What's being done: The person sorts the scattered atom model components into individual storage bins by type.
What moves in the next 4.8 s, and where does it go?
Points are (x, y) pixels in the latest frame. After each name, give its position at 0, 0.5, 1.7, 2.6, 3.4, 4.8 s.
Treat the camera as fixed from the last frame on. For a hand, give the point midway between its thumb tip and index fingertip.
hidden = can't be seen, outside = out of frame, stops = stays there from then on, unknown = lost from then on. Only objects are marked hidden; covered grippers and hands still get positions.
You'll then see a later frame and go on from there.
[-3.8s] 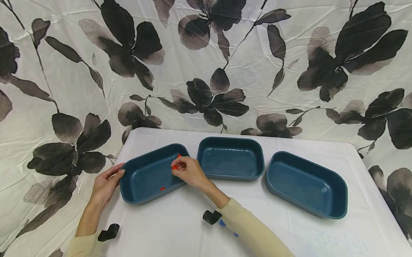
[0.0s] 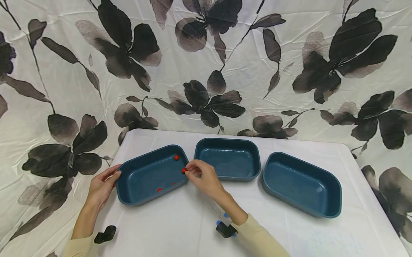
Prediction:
left hand: (117, 167) (116, 167) (129, 170) (157, 179) (182, 182) (202, 176)
right hand: (180, 171) (191, 175) (210, 182) (222, 185) (232, 190) (236, 213)

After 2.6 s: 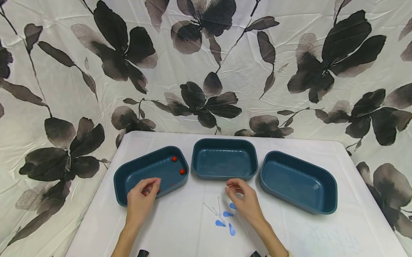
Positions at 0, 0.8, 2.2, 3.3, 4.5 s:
thin white stick: hidden hidden hidden (236, 219) (237, 202)
left hand: (155, 180) (180, 182) (200, 176) stops
right hand: (220, 185) (230, 190) (234, 212) (233, 218) (229, 191)

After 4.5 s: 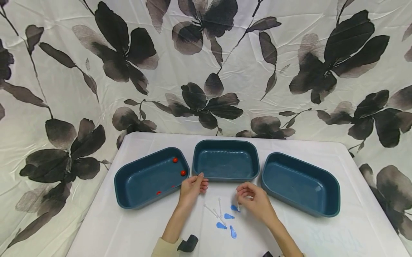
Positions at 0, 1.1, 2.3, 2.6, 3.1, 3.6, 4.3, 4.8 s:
thin white stick: (238, 203) (236, 175) (235, 167) (234, 167) (233, 168) (220, 172) stops
right hand: (231, 193) (230, 165) (226, 160) (226, 162) (226, 162) (228, 162) (228, 166) (226, 174)

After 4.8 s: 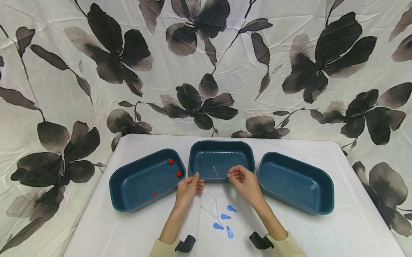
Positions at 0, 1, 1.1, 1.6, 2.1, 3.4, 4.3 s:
thin white stick: (216, 206) (216, 206) (216, 206) (216, 206) (216, 206) (216, 196) (220, 171)
right hand: (222, 174) (213, 193) (213, 195) (210, 200) (211, 200) (209, 185) (214, 162)

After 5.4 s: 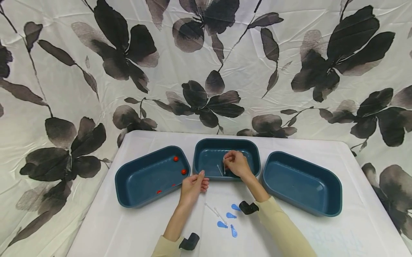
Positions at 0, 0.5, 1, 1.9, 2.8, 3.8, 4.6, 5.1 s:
right hand: (218, 160) (218, 164) (220, 162) (221, 166) (213, 184) (203, 200) stops

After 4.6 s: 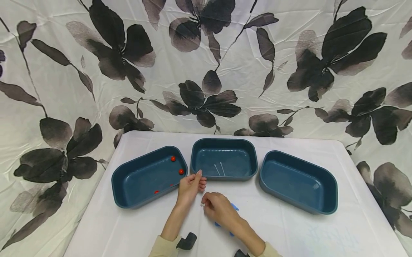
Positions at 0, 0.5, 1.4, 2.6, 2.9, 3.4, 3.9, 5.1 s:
thin white stick: (207, 207) (207, 207) (212, 193) (211, 165) (210, 163) (208, 165) (206, 166) (205, 168)
right hand: (199, 203) (201, 203) (205, 184) (206, 158) (205, 156) (202, 158) (199, 160) (200, 161)

